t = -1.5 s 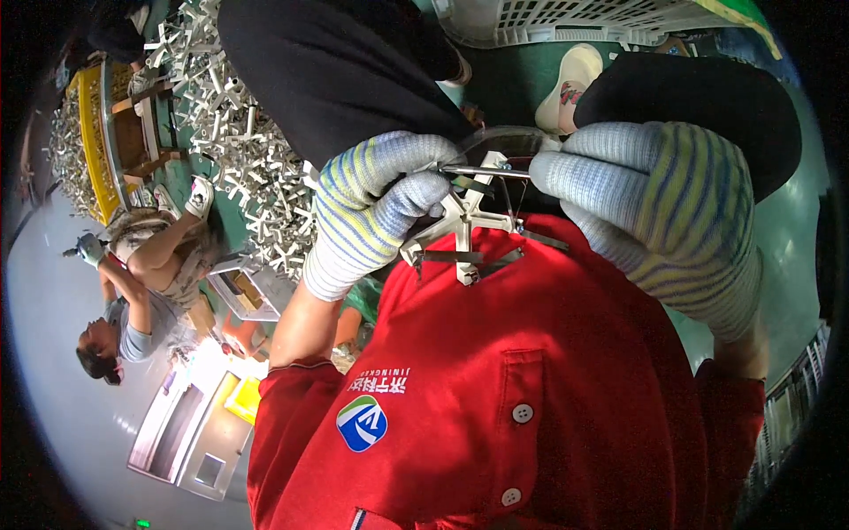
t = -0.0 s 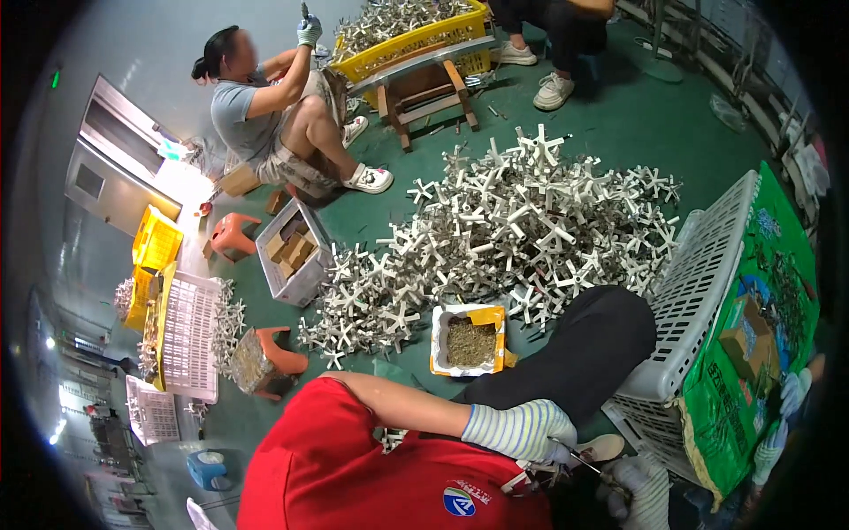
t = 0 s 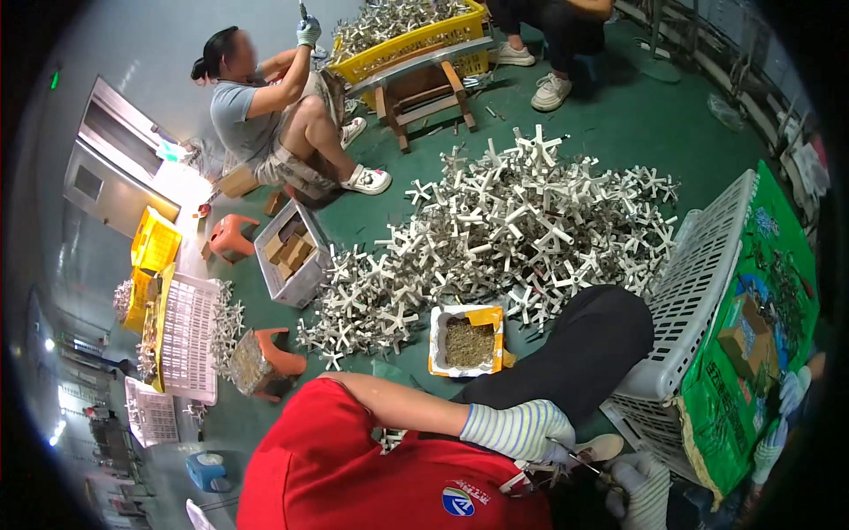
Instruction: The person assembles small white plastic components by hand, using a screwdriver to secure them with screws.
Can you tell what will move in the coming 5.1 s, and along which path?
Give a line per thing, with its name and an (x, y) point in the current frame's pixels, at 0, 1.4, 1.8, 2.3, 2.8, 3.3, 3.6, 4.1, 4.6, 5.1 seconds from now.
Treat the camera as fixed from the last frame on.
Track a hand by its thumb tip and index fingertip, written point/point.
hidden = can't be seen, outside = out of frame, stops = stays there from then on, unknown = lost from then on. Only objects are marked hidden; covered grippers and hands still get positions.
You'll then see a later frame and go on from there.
white five-armed plastic bracket with several metal strips: (529, 470) (534, 478) (529, 475) (530, 475) (530, 476) (529, 477) (529, 478) (530, 476) (533, 484) (551, 467)
yellow-handled screwdriver: (600, 473) (601, 476) (596, 490) (596, 483) (598, 494) (595, 486) (590, 483) (592, 479) (595, 496) (604, 482)
left hand: (561, 461)/(563, 456) (564, 462)/(564, 456) (561, 467)/(563, 465) (560, 467)/(562, 468) (569, 465)/(570, 464) (567, 469)/(565, 466) (563, 468)/(568, 464) (560, 467)/(572, 462) (557, 472)/(567, 471) (566, 446)/(577, 442)
right hand: (618, 471)/(610, 470) (613, 479)/(612, 477) (594, 496)/(604, 487) (601, 489)/(606, 484) (593, 500)/(602, 489) (600, 489)/(600, 488) (584, 503)/(595, 491) (602, 485)/(596, 485) (590, 513)/(603, 495) (601, 507)/(616, 482)

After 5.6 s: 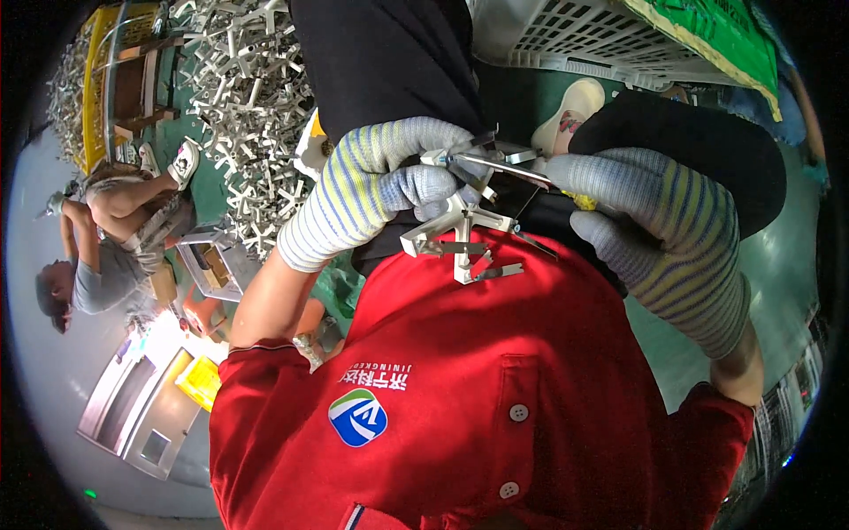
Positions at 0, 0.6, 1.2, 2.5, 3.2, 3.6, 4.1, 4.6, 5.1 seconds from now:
white five-armed plastic bracket with several metal strips: (462, 216) (455, 215) (453, 225) (450, 225) (247, 108) hidden hidden hidden hidden
yellow-handled screwdriver: (554, 183) (534, 180) (508, 187) (511, 183) (648, 168) (643, 194) (765, 240) (606, 263) (574, 210)
left hand: (450, 178)/(467, 155) (450, 174)/(466, 164) (459, 203)/(472, 175) (463, 198)/(475, 182) (217, 101)/(215, 87) (169, 124)/(175, 119) (294, 30)/(295, 6) outside outside
right hand: (585, 222)/(567, 176) (586, 223)/(564, 182) (563, 226)/(533, 190) (526, 185)/(529, 186) (673, 127)/(618, 138) (677, 173)/(621, 163) (768, 246)/(772, 225) (603, 255)/(604, 254) (567, 211)/(568, 210)

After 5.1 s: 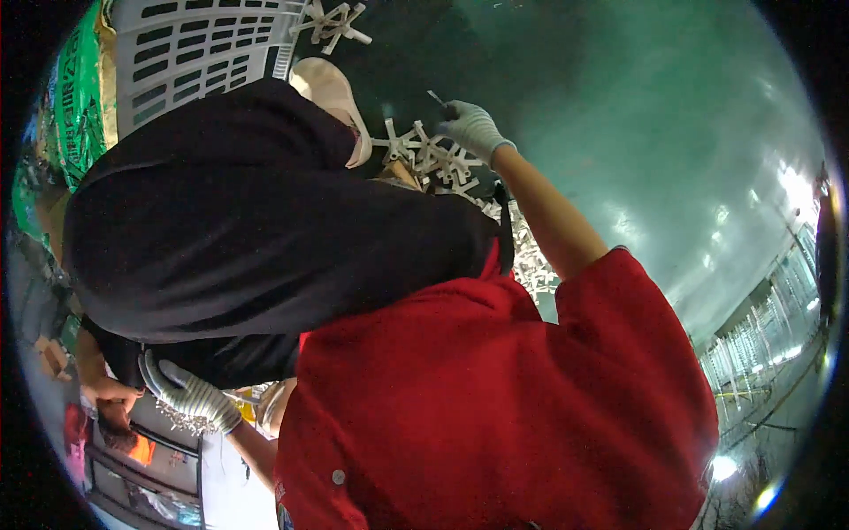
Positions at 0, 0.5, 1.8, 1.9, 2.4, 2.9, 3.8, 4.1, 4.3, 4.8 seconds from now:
yellow-handled screwdriver: (448, 109) hidden outside outside hidden hidden hidden hidden hidden (228, 348)
white five-armed plastic bracket: (430, 147) (446, 109) (485, 42) (503, 29) (238, 443) (229, 372) (292, 382) (307, 396) (287, 408) (291, 380)
left hand: (161, 361)/(149, 351) (152, 349)/(140, 339) (160, 371)/(146, 361) (164, 366)/(147, 357) (300, 435)/(196, 414) (227, 364)/(214, 344) (315, 400)/(267, 355) (302, 413)/(297, 372) (270, 413)/(284, 386) (275, 364)/(268, 348)
right hand: (440, 124)/(449, 113) (438, 108)/(446, 96) (481, 18)/outside outside (218, 452)/(182, 396) (191, 349)/(184, 320) (94, 219)/(98, 199) (88, 262)/(83, 244) (115, 323)/(109, 296) (251, 364)/(252, 352)

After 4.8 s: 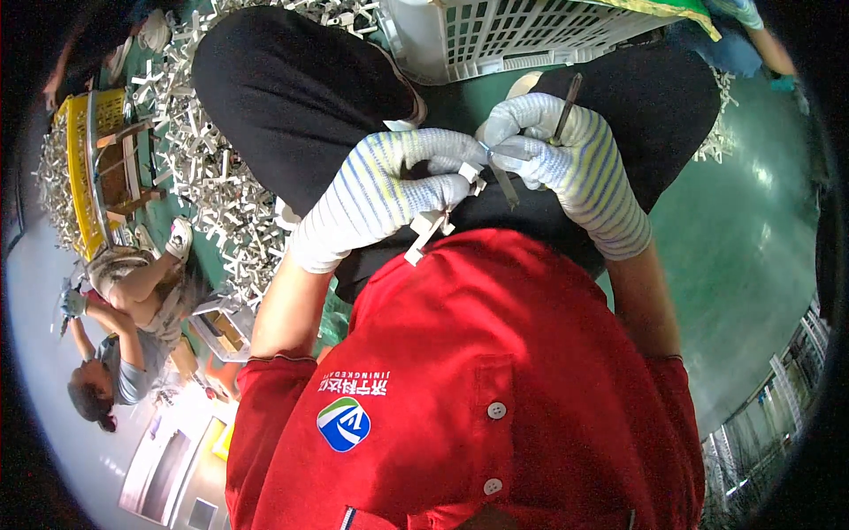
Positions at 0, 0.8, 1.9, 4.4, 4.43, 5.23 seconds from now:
yellow-handled screwdriver: (564, 117) hidden (527, 148) (501, 223) (505, 225) (475, 185)
white five-armed plastic bracket: (439, 216) (462, 220) (465, 236) (432, 254) (432, 253) (410, 218)
thin forked metal strip with screw: (503, 182) (485, 192) (494, 214) (468, 196) (468, 195) hidden
left hand: (462, 181)/(475, 162) (454, 172)/(469, 151) (455, 196)/(469, 172) (441, 221)/(443, 196) (441, 221)/(442, 195) (413, 175)/(409, 166)
right hand: (501, 146)/(496, 143) (491, 166)/(487, 154) (488, 179)/(483, 176) (553, 245)/(535, 210) (547, 249)/(530, 210) (497, 207)/(494, 211)

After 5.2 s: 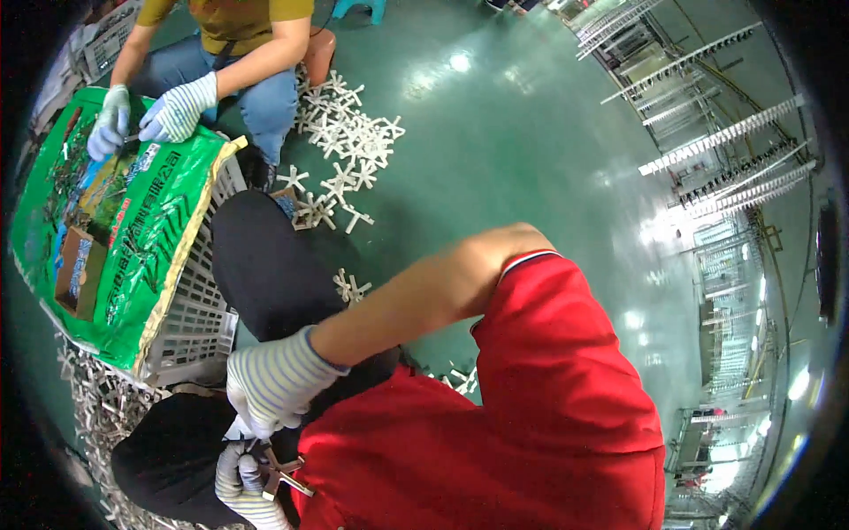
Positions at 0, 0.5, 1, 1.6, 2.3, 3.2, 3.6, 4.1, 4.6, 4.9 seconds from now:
yellow-handled screwdriver: (256, 439) (245, 434) (262, 418) hidden hidden hidden (275, 456) (275, 447) (247, 434) (212, 390)
white five-armed plastic bracket: (280, 473) (274, 472) (276, 474) (281, 478) (290, 478) (293, 481) (297, 484) (283, 486) (258, 470) (220, 426)
thin forked metal strip with screw: hidden hidden hidden hidden hidden hidden hidden (265, 462) (239, 448) (206, 404)
left hand: (248, 458)/(249, 451) (245, 455)/(241, 443) (248, 453)/(253, 452) (255, 463)/(257, 452) (268, 462)/(268, 452) (266, 465)/(265, 453) (275, 470)/(272, 463) (268, 475)/(261, 462) (239, 455)/(236, 442) (207, 414)/(205, 404)
right hand: (276, 433)/(281, 434) (272, 427)/(265, 414) (263, 432)/(270, 431) (278, 435)/(279, 420) (286, 436)/(292, 426) (287, 443)/(289, 439) (290, 457)/(286, 448) (286, 448)/(267, 437) (270, 413)/(247, 422) (238, 364)/(218, 376)

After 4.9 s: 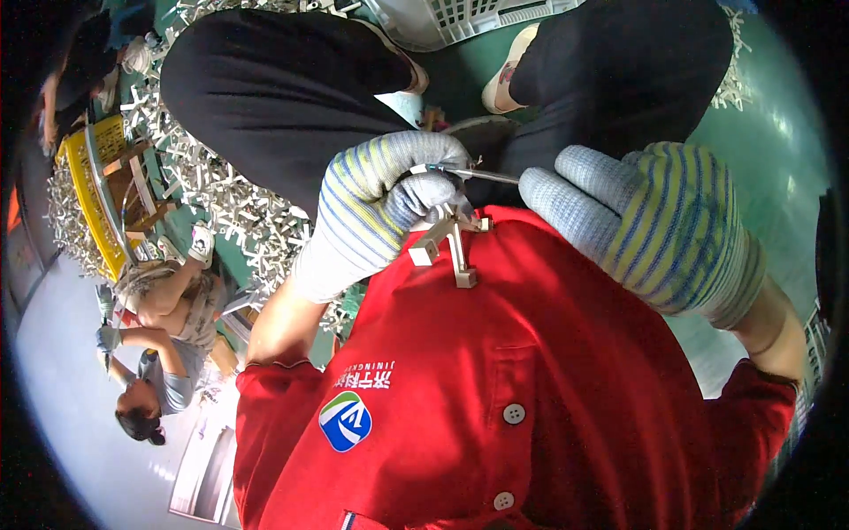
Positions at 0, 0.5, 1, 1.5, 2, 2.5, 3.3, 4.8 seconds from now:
yellow-handled screwdriver: (512, 180) (554, 97) (526, 139) (506, 241) (480, 274) (455, 303) hidden hidden
white five-armed plastic bracket: (450, 221) (454, 161) (443, 186) (424, 352) (432, 318) (430, 323) (471, 248) (443, 301)
thin forked metal strip with screw: (460, 167) (463, 132) (450, 163) (414, 338) (420, 326) (420, 330) (439, 295) (455, 336)
left hand: (448, 184)/(457, 162) (443, 120)/(453, 102) (429, 141)/(435, 128) (396, 365)/(407, 271) (414, 341)/(410, 289) (404, 339)/(398, 263) (448, 232)/(451, 210) (435, 296)/(443, 249)
right hand: (608, 226)/(559, 189) (567, 107)/(543, 98) (585, 147)/(534, 153) (500, 290)/(493, 248) (460, 311)/(470, 262) (452, 324)/(459, 291) outside outside

